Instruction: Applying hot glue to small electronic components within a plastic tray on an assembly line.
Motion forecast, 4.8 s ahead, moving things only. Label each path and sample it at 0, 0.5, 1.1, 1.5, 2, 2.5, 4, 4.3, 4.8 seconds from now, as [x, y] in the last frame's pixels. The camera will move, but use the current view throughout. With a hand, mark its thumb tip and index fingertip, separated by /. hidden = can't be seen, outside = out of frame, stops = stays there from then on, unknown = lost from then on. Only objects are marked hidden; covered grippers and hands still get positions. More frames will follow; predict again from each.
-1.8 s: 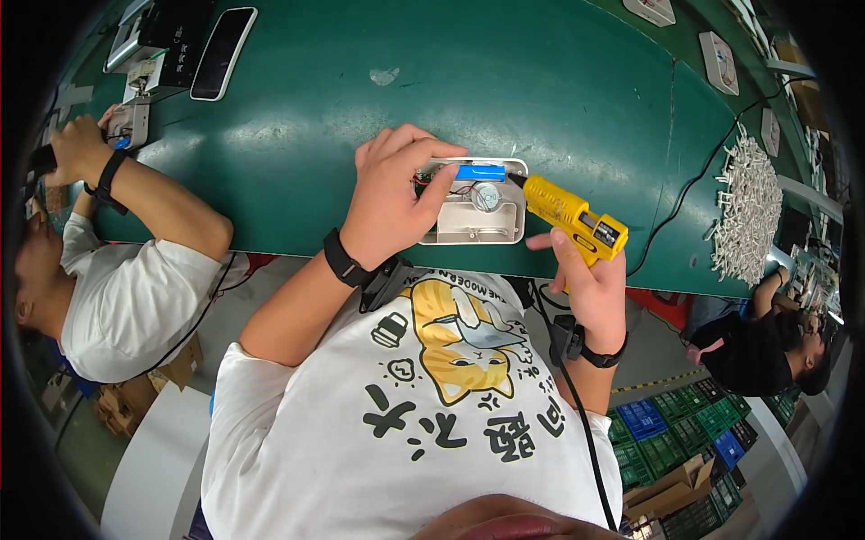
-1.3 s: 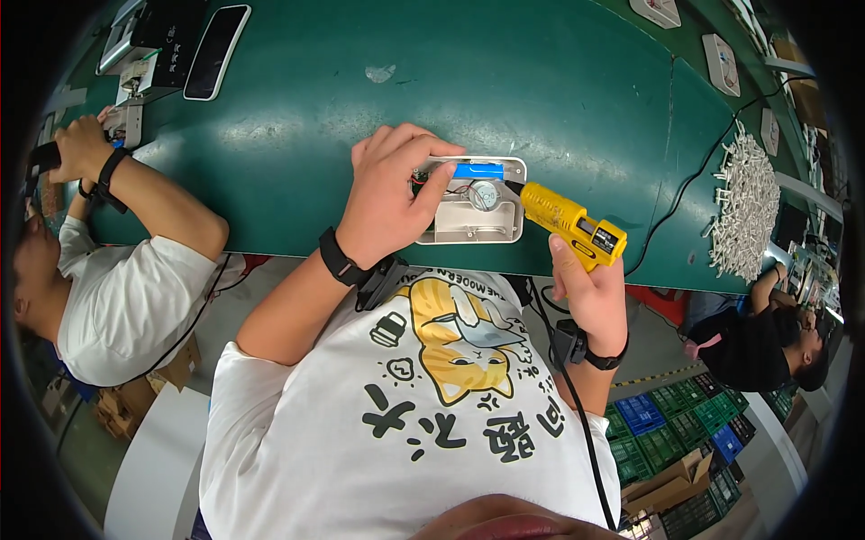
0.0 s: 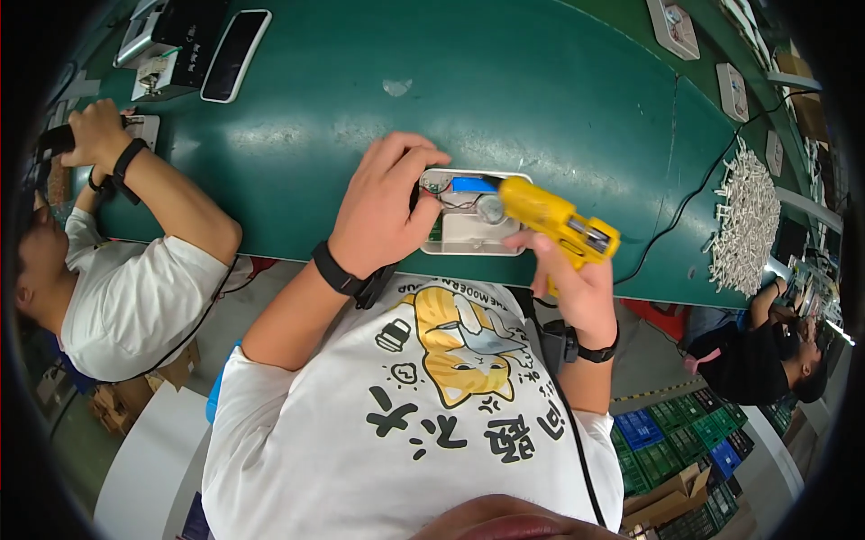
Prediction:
yellow hot glue gun: [554, 220] [623, 223] [617, 214] [615, 209] [611, 204] [610, 208] [567, 232] [510, 200] [562, 216]
white plastic tray with electronics: [473, 212] outside outside stops
white plastic tray with electronics: hidden outside outside outside outside outside [485, 203] stops
blue cylindrical battery: hidden hidden outside outside outside hidden [486, 142] [477, 136] [482, 148]
left hand: [420, 189]/[449, 155] [391, 41]/[395, 3] outside outside outside [433, 30]/[414, 21] [464, 175]/[450, 171] [450, 160]/[436, 156] [456, 168]/[442, 167]
right hand: [538, 234]/[526, 213] [612, 228]/[597, 228] [605, 222]/[592, 220] [604, 217]/[592, 216] [600, 214]/[587, 211] [598, 216]/[584, 209] [551, 246]/[540, 215] [499, 224]/[496, 212] [544, 233]/[535, 226]

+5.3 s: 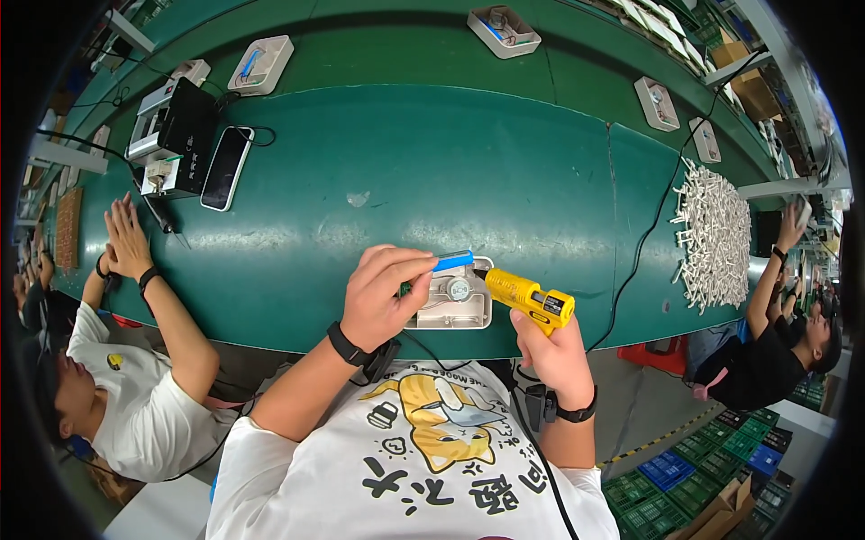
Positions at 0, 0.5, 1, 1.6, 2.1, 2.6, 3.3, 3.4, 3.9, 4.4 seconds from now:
yellow hot glue gun: [528, 297] [529, 303] [529, 299] [531, 287] [537, 298] [538, 303] [491, 296] [496, 297] [507, 292] [580, 278]
white plastic tray with electronics: [449, 293] [449, 293] [449, 293] [449, 292] [449, 291] [448, 291] [442, 292] [441, 292] [453, 292] [442, 108]
blue cylindrical battery: [451, 261] [456, 262] [457, 270] [458, 271] [455, 267] [453, 266] [445, 267] [444, 267] [449, 269] [434, 91]
left hand: [424, 274]/[430, 261] [426, 275]/[431, 264] [431, 276]/[434, 266] [430, 259]/[432, 247] [432, 265]/[435, 257] [434, 265]/[439, 257] [413, 281]/[441, 255] [413, 282]/[442, 255] [396, 277]/[426, 252] [395, 118]/[400, 92]
right hand: [515, 313]/[510, 310] [515, 317]/[510, 306] [516, 318]/[509, 308] [520, 303]/[510, 291] [522, 309]/[517, 304] [523, 320]/[521, 313] [479, 317]/[477, 308] [482, 316]/[481, 306] [498, 306]/[487, 289] [569, 290]/[556, 286]

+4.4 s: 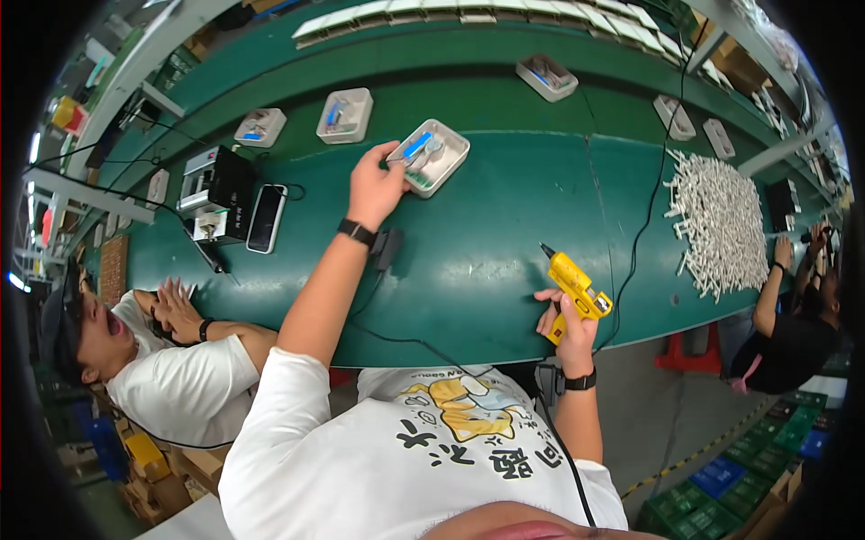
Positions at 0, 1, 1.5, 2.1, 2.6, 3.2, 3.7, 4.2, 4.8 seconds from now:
yellow hot glue gun: [574, 283] [579, 280] [575, 286] [470, 292] [489, 288] [518, 296] [523, 298] [520, 288] [523, 300]
white plastic tray with electronics: [428, 157] [556, 81] stops
white plastic tray with electronics: [345, 116] [435, 282] [433, 302] [428, 302] [428, 302] [428, 302] [428, 302] [432, 301] [435, 301]
blue cylindrical battery: [418, 144] [547, 68] stops
blue cylindrical battery: [334, 113] [441, 262] [437, 282] [419, 257] [419, 260] [430, 274] [441, 283] stops
left hand: [399, 168]/[400, 146] [424, 301]/[409, 294] [421, 285]/[411, 285] [411, 276]/[405, 278] [412, 278]/[402, 281] [421, 286]/[409, 290] [431, 290]/[419, 292] [431, 282]/[426, 275] [433, 284]/[439, 275]
right hand: [565, 296]/[554, 294] [569, 291]/[559, 291] [564, 297]/[555, 297] [463, 308]/[461, 307] [480, 305]/[478, 309] [505, 310]/[503, 311] [514, 313]/[509, 311] [510, 304]/[505, 301] [512, 313]/[509, 314]

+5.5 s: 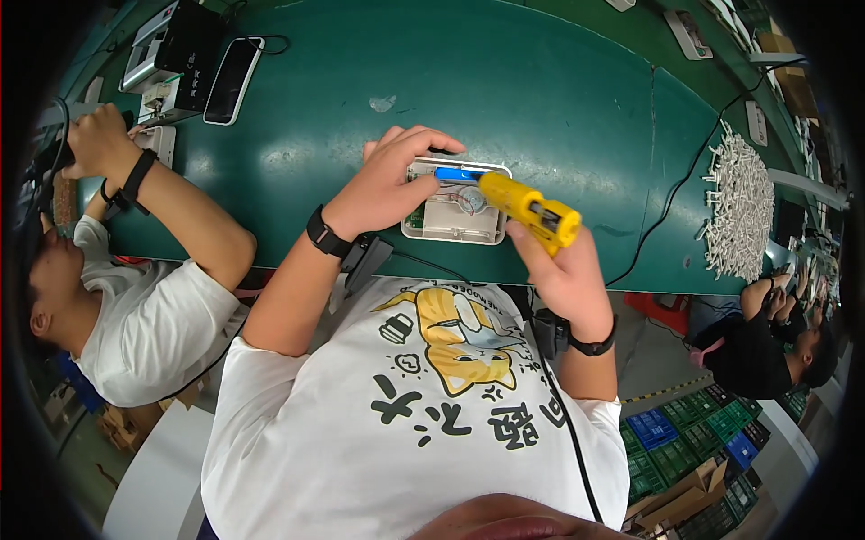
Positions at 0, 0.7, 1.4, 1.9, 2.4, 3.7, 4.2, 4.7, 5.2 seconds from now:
yellow hot glue gun: [528, 208] [589, 205] [584, 203] [594, 188] [640, 154] [649, 161] [508, 206] [516, 199] [578, 214]
white plastic tray with electronics: [456, 201] [475, 205] [475, 205] [475, 205] [475, 205] [452, 198] [447, 198] [442, 198] [450, 192]
blue cylindrical battery: [458, 174] [460, 171] [460, 171] [460, 171] hidden [461, 172] [455, 172] [441, 171] [456, 166]
translucent glue stick: hidden hidden hidden [510, 89] [574, 188] [722, 287] [656, 263] [659, 264] [666, 267]
left hand: [433, 182]/[459, 157] outside unknown
right hand: [516, 231]/[514, 212] [569, 211]/[565, 198] [565, 208]/[561, 195] [578, 204]/[573, 182] [608, 177]/[635, 156] [630, 171]/[619, 166] [493, 228]/[499, 214] [499, 219]/[504, 214] [562, 227]/[554, 216]

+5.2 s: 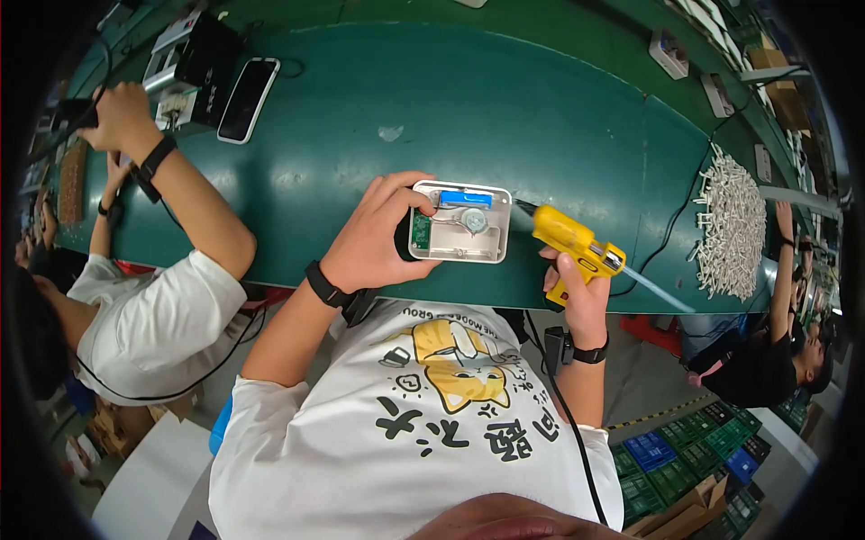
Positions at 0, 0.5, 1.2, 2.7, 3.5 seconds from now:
yellow hot glue gun: [574, 243] [609, 242] [603, 234] [572, 252] [549, 239]
white plastic tray with electronics: [459, 223] [572, 50] [626, 46] stops
white plastic tray with electronics: outside outside outside [469, 240] [460, 228]
blue cylindrical battery: [465, 198] [559, 31] [617, 33] stops
blue cylindrical battery: outside outside outside [497, 231] [461, 191]
translucent glue stick: [657, 289] [639, 306] [636, 302] [645, 296] [638, 277]
left hand: [436, 255]/[429, 207] [509, 79]/[503, 37] [463, 12]/outside [443, 215]/[437, 214] [429, 196]/[422, 196]
right hand: [559, 255]/[551, 245] [598, 249]/[583, 242] [591, 239]/[576, 234] [560, 269]/[546, 265] [542, 257]/[527, 257]

